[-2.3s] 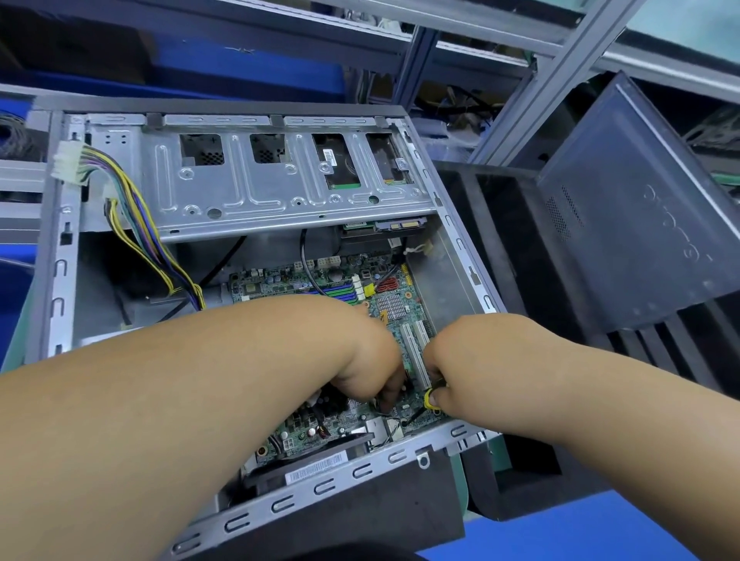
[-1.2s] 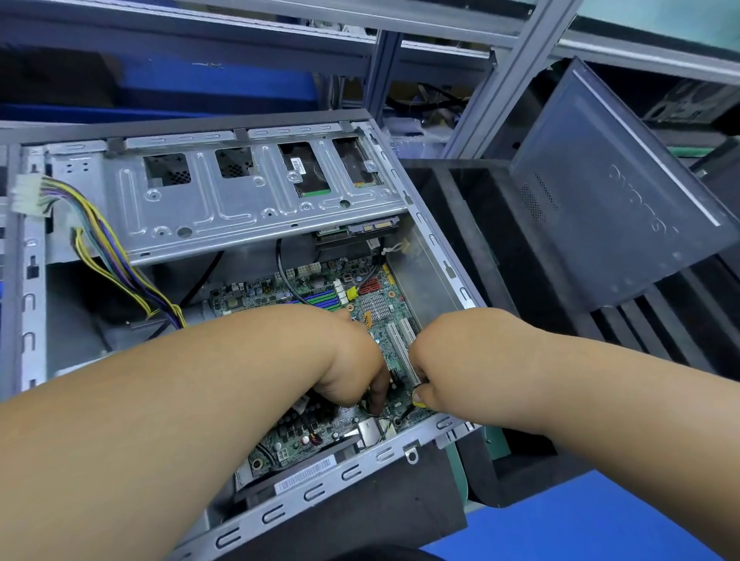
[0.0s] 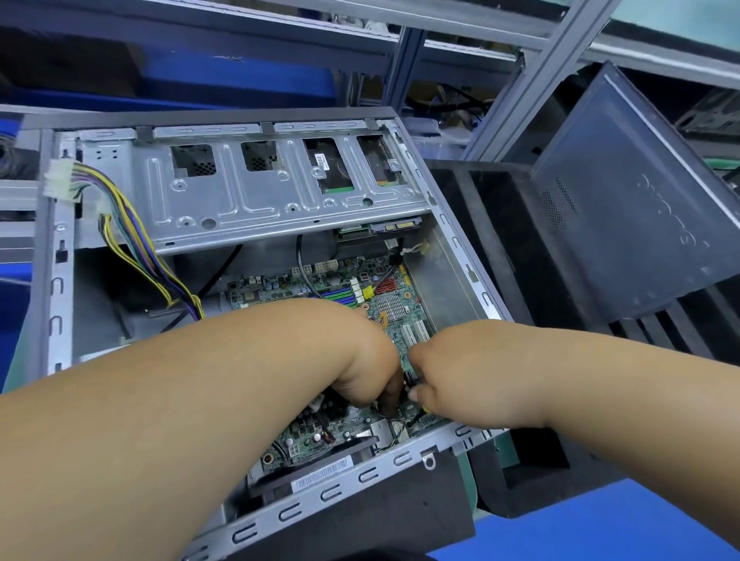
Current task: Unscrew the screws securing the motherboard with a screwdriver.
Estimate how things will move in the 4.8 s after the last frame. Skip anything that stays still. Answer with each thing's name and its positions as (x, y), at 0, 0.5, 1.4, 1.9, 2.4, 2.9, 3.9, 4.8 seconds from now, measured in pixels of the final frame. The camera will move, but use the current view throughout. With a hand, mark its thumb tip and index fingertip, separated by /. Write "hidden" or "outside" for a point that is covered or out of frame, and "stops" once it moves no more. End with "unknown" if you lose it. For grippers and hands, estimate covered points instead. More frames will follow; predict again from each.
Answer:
yellow and black screwdriver: (422, 405) (432, 392) (427, 391) (430, 394) (428, 389) (432, 392) (436, 372) (437, 381)
left hand: (373, 383)/(399, 406) (368, 388)/(397, 410) (368, 393)/(398, 403) (366, 395)/(395, 409) (365, 396)/(397, 408) (370, 400)/(390, 414) (384, 332)/(399, 335) (375, 332)/(390, 336)
right hand: (405, 385)/(427, 381) (426, 382)/(430, 366) (422, 382)/(424, 372) (421, 380)/(421, 372) (410, 379)/(417, 357) (420, 373)/(418, 356) (412, 369)/(423, 361) (421, 361)/(413, 349)

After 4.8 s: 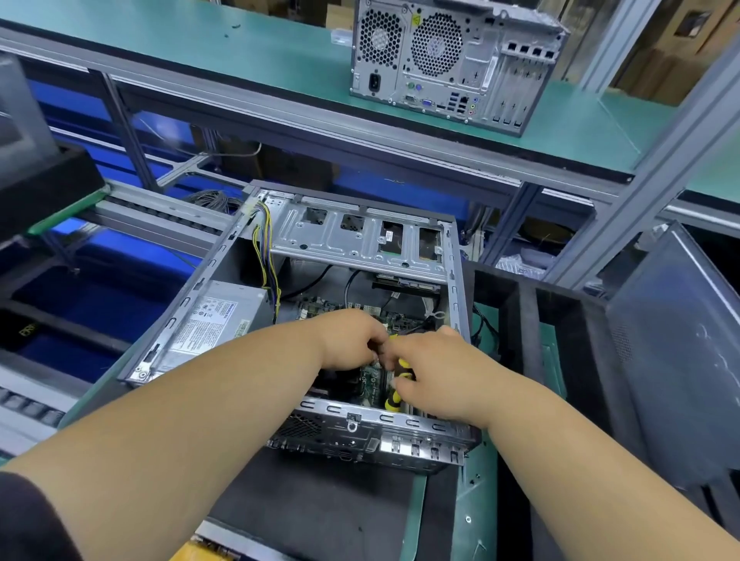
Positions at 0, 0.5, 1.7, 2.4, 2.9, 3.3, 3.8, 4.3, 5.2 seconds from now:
yellow and black screwdriver: (395, 396) (394, 396) (393, 395) (394, 401) (394, 401) (395, 401) (402, 385) (389, 390) (435, 316)
left hand: (373, 353)/(383, 360) (373, 359)/(384, 362) (374, 360)/(383, 365) (371, 369)/(392, 380) (368, 369)/(382, 376) (368, 365)/(377, 372) (370, 350)/(379, 357) (371, 355)/(383, 361) (394, 359)/(390, 354)
right hand: (386, 371)/(388, 365) (378, 364)/(393, 365) (375, 367)/(388, 368) (377, 366)/(389, 366) (382, 369)/(388, 364) (387, 369)/(389, 364) (390, 379)/(393, 364) (377, 383)/(369, 372) (443, 305)/(441, 295)

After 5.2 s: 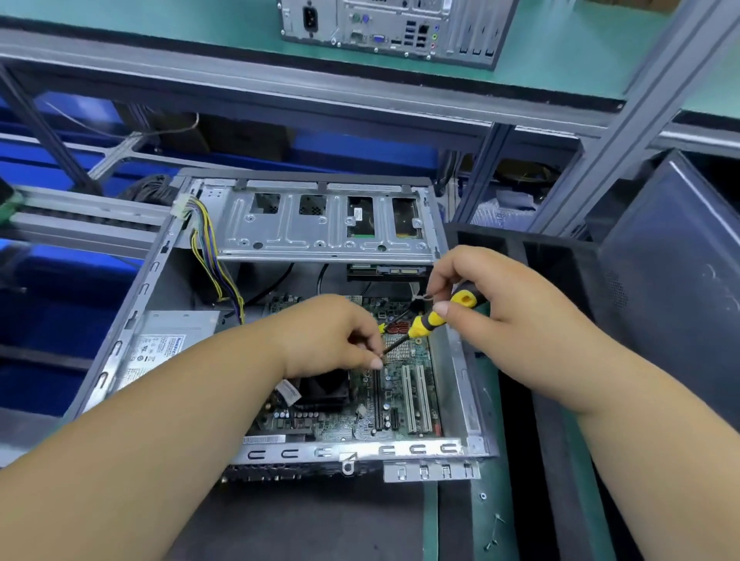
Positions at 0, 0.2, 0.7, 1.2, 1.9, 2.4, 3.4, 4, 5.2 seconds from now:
yellow and black screwdriver: (428, 323) (473, 313) (660, 325) (525, 330) (421, 406) (426, 417) (427, 425) (430, 425) (432, 408)
left hand: (385, 366)/(380, 361) (395, 341)/(392, 339) (585, 431)/(592, 433) (431, 355)/(430, 364) (393, 376)/(391, 376) (397, 387)/(404, 385) (397, 393)/(413, 395) (398, 395)/(403, 392) (421, 430)/(422, 422)
right hand: (435, 306)/(432, 296) (493, 296)/(492, 288) (695, 320)/(699, 309) (545, 310)/(533, 304) (441, 385)/(426, 396) (445, 390)/(434, 402) (445, 397)/(436, 407) (451, 402)/(444, 412) (407, 419)/(421, 391)

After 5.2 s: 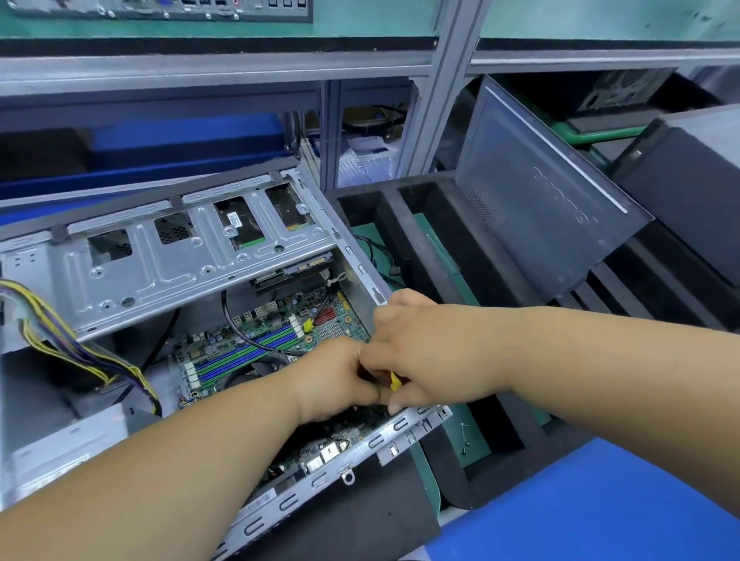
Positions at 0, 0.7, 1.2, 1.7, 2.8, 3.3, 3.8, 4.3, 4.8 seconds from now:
left hand: (390, 401)/(388, 394) (405, 405)/(416, 399) (399, 405)/(403, 394) (404, 401)/(404, 390) (404, 396)/(410, 376) (399, 396)/(408, 372) (400, 393)/(406, 378) (401, 395)/(409, 380) (398, 399)/(399, 389)
right hand: (379, 403)/(379, 371) (397, 396)/(385, 378) (389, 385)/(389, 373) (393, 379)/(389, 365) (384, 371)/(377, 358) (391, 348)/(380, 349) (396, 367)/(386, 366) (401, 370)/(378, 369) (411, 369)/(383, 375)

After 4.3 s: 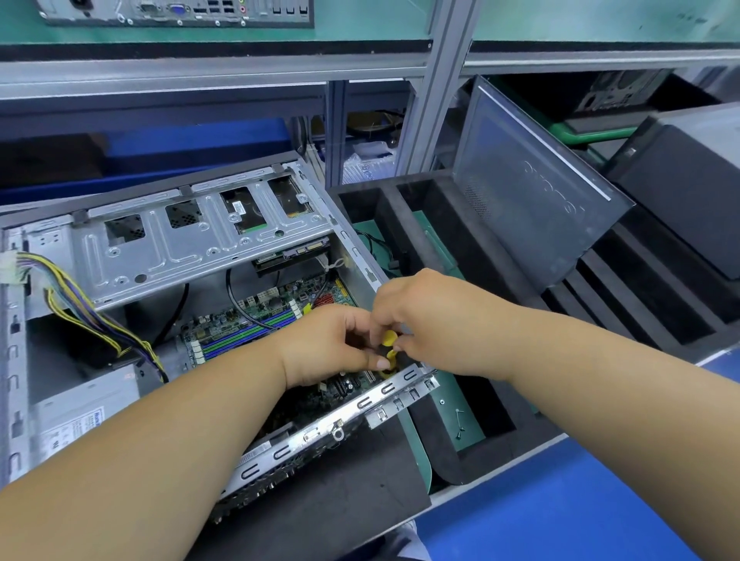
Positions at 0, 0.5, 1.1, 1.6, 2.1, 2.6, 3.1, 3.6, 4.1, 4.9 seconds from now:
yellow and black screwdriver: (391, 350) (391, 352) (382, 348) (384, 344) (376, 340) (382, 358) (364, 318) (381, 257) (478, 226) (396, 239)
left hand: (390, 365)/(397, 350) (387, 369)/(387, 358) (390, 372)/(386, 357) (390, 369)/(384, 355) (383, 370)/(373, 354) (349, 363)/(355, 344) (356, 385)/(356, 351) (336, 320)/(331, 325) (455, 272)/(451, 289) (301, 308)/(305, 306)
right hand: (389, 339)/(368, 339) (398, 338)/(372, 344) (377, 345)/(361, 335) (379, 341)/(365, 335) (371, 352)/(350, 341) (376, 347)/(369, 349) (365, 313)/(357, 309) (394, 247)/(388, 244) (531, 173)/(511, 209) (426, 237)/(406, 236)

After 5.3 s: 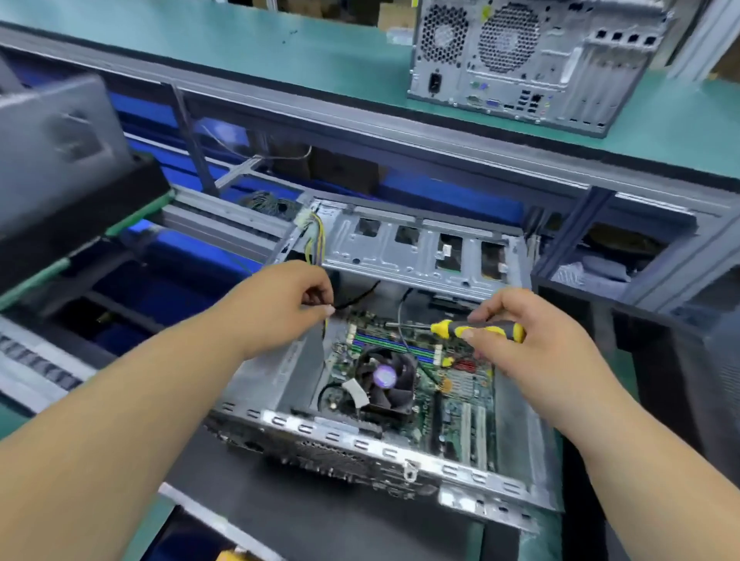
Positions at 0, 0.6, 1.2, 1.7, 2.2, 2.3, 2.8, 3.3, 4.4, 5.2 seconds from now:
yellow and black screwdriver: (453, 330) (357, 309) (358, 311) (357, 312) (351, 311) stops
left hand: (330, 310)/(329, 307) (338, 295)/(347, 300) (332, 293)/(339, 300) (332, 293)/(339, 300) (333, 293)/(337, 301) (333, 293)/(337, 302) (332, 300)/(340, 310) (330, 300)/(335, 312) (325, 290)/(333, 299) (323, 289)/(351, 297)
right hand: (463, 330)/(476, 325) (347, 307)/(358, 300) (342, 311)/(353, 303) (343, 310)/(354, 302) (351, 316)/(342, 298) (355, 315)/(344, 300) (352, 316)/(347, 304) (353, 314)/(349, 305) (339, 309)/(338, 288) (346, 306)/(354, 294)

